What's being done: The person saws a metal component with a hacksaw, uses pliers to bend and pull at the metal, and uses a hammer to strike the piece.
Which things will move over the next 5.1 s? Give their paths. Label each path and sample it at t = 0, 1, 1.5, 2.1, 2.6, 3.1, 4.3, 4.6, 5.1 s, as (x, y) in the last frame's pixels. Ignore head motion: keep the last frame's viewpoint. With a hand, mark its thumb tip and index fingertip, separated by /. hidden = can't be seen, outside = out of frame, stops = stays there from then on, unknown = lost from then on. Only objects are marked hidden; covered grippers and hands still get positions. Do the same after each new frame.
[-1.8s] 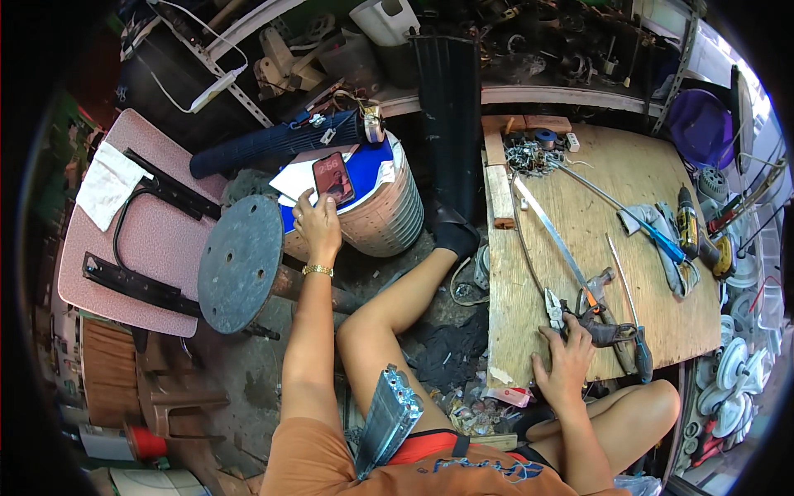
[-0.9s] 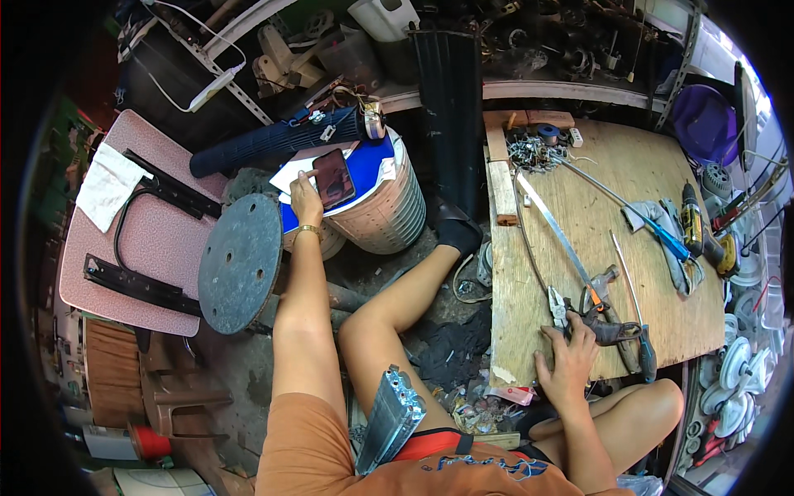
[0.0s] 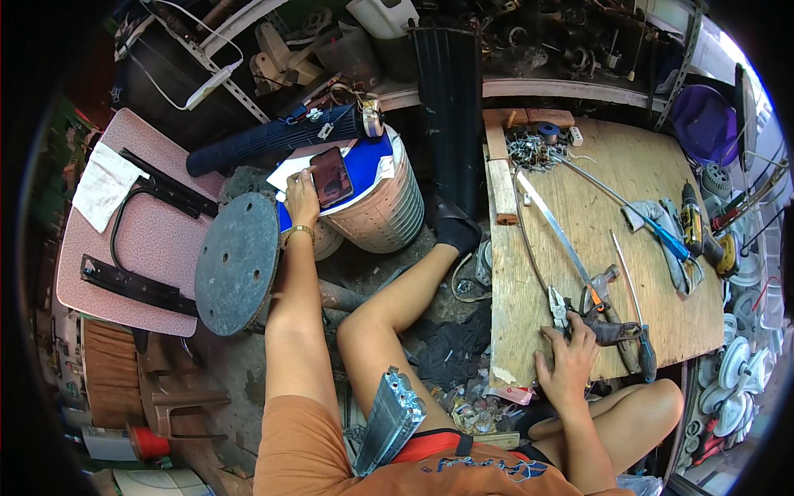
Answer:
left hand: (303, 173)/(313, 169) (306, 169)/(312, 165) (318, 174)/(322, 171) (325, 173)/(328, 170) (319, 181)/(326, 179) (290, 169)/(295, 164) (297, 162)/(300, 160) (299, 168)/(309, 164) (304, 169)/(315, 168)

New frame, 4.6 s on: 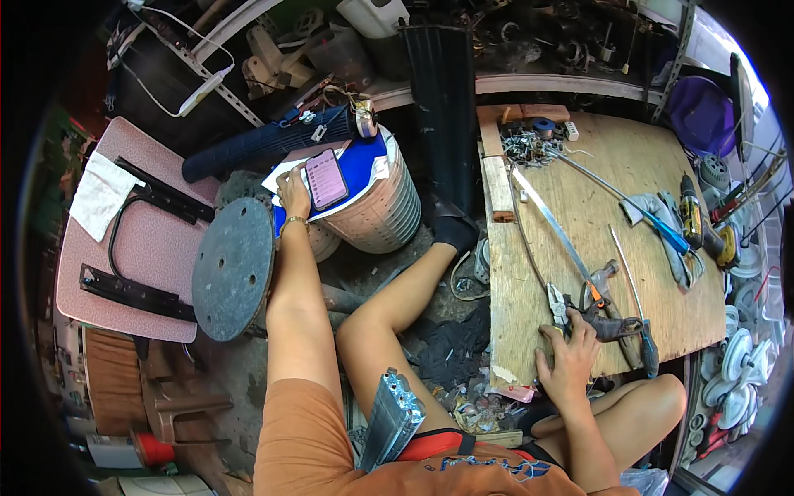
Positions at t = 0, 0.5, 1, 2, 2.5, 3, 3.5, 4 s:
left hand: (295, 170)/(305, 165) (299, 171)/(310, 170) (288, 173)/(294, 165) (322, 189)/(296, 168) (309, 183)/(285, 169) (302, 180)/(283, 170) (300, 171)/(303, 163) (300, 170)/(301, 162)

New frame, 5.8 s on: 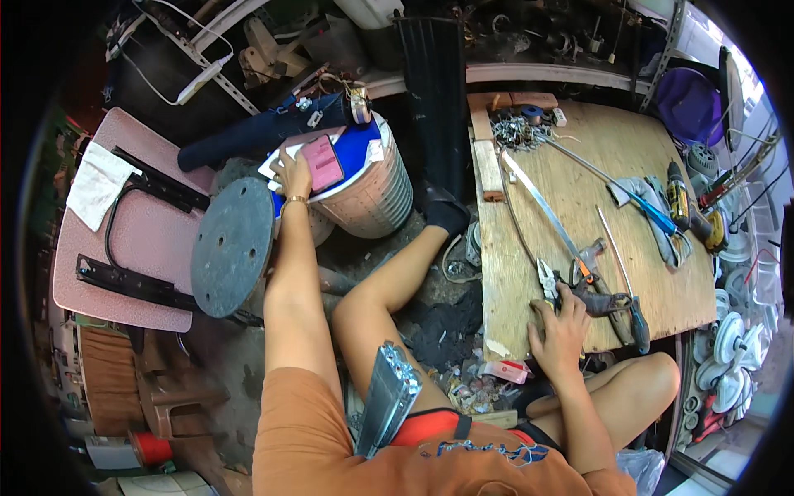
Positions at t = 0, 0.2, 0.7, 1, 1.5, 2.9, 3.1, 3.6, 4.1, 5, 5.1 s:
finned metal radiator coil: (387, 399) (387, 399) (387, 399) (387, 399) (387, 399) (289, 418) (287, 421) (279, 428) (296, 423) (345, 442) (359, 438)
left hand: (308, 152)/(291, 145) (314, 167)/(299, 154) (314, 162)/(315, 146) (309, 159)/(310, 146) (316, 152)/(298, 138) (299, 433)/(276, 394) (296, 435)/(272, 394) (289, 448)/(269, 399) (319, 450)/(276, 381) (378, 459)/(304, 412) (379, 455)/(310, 407)

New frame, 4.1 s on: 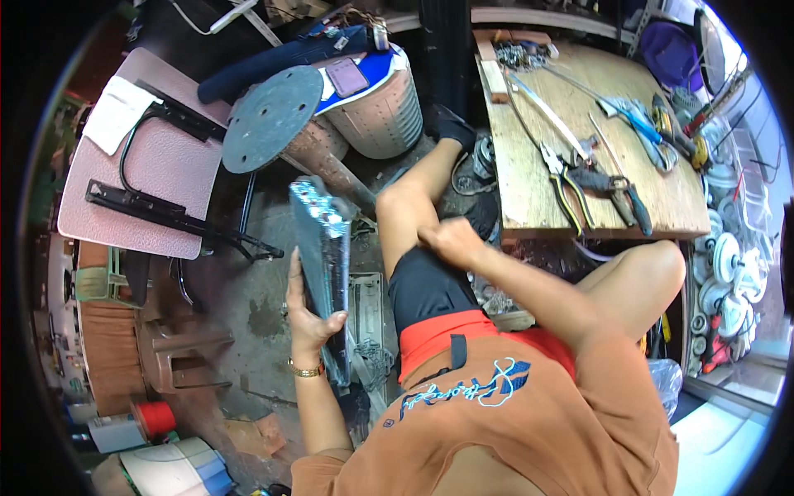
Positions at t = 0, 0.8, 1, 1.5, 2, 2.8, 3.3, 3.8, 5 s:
finned metal radiator coil: (325, 275) (384, 265) (401, 255) (472, 260) (486, 234) (476, 228) (488, 232) stops
hacksaw with dark handle: (557, 130) (557, 130) (557, 130) (557, 130) (557, 130) (557, 130) (557, 130) (557, 134) (563, 197)
pliers with yellow and black handles: (564, 184) (564, 184) (564, 184) (564, 184) (564, 184) (568, 186) (635, 149) (649, 165) (649, 165)
left hand: (348, 314)/(300, 249) (417, 312)/(341, 244) (419, 304)/(351, 230) (475, 305)/(445, 231) (484, 274)/(463, 205) (491, 222)/(471, 189) (511, 221)/(488, 187) (510, 230)/(491, 179) (515, 236)/(493, 189)
right hand: (428, 242)/(430, 240) (563, 220)/(563, 216) (576, 210)/(575, 206) (631, 193)/(632, 189) (631, 218)/(641, 203) (583, 215)/(592, 176) (639, 178)/(646, 148) (590, 206)/(587, 175) (588, 237)/(594, 233)

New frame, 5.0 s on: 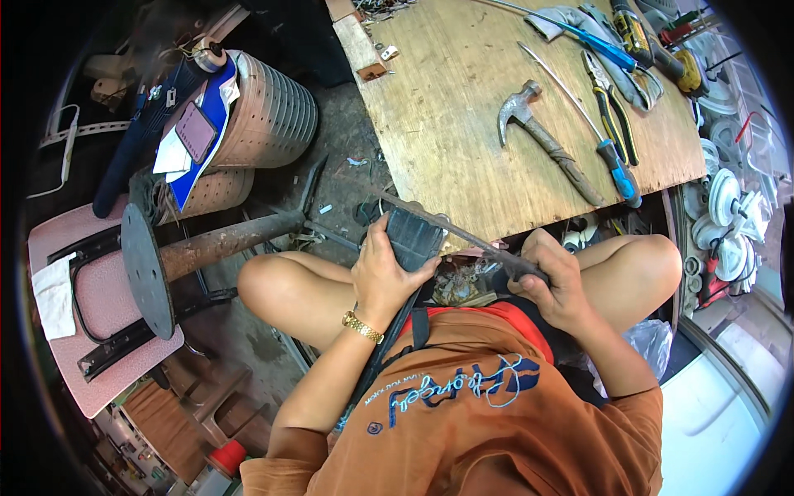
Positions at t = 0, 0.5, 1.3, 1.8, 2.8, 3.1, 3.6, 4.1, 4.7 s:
finned metal radiator coil: (397, 279) (399, 279) (400, 276) (399, 266) (405, 268) (404, 266) (398, 263) stops
hacksaw with dark handle: (469, 238) (460, 227) (433, 214) (445, 204) (458, 217) (459, 224) (477, 230) (480, 214) (471, 214)
right hand: (515, 281)/(525, 267) (509, 271)/(505, 249) (483, 253)/(490, 246) (514, 245)/(522, 244) (521, 268)/(527, 257) (552, 306)/(562, 295) (547, 295)/(559, 280) (577, 299)/(587, 290) (545, 287)/(553, 275)

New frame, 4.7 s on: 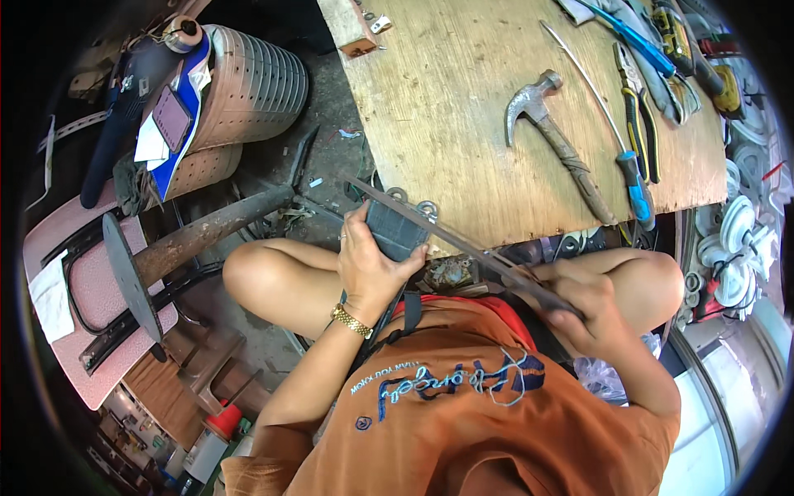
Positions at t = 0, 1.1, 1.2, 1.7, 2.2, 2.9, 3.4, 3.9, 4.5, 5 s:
finned metal radiator coil: (385, 267) (377, 261) (378, 260) (377, 259) (383, 259) (380, 249) (380, 250) (368, 251) (370, 243) (372, 246)
hacksaw with dark handle: (465, 246) (462, 228) (468, 238) (401, 197) (381, 216) (356, 174) (366, 176) (361, 190) (336, 178) (393, 198)
left hand: (418, 249)/(368, 207) (409, 236)/(355, 199) (410, 234)/(354, 197) (411, 228)/(352, 194) (422, 239)/(366, 200) (422, 234)/(368, 195) (419, 231)/(363, 194) (401, 224)/(345, 194) (407, 221)/(349, 189) (400, 218)/(345, 193)
right hand: (537, 322)/(548, 307) (529, 279)/(543, 277) (538, 299)/(552, 291) (481, 218)/(488, 225) (435, 241)/(442, 224) (401, 188)/(425, 190) (407, 195)/(431, 196) (411, 213)/(435, 209) (369, 191)/(391, 185) (463, 211)/(493, 216)

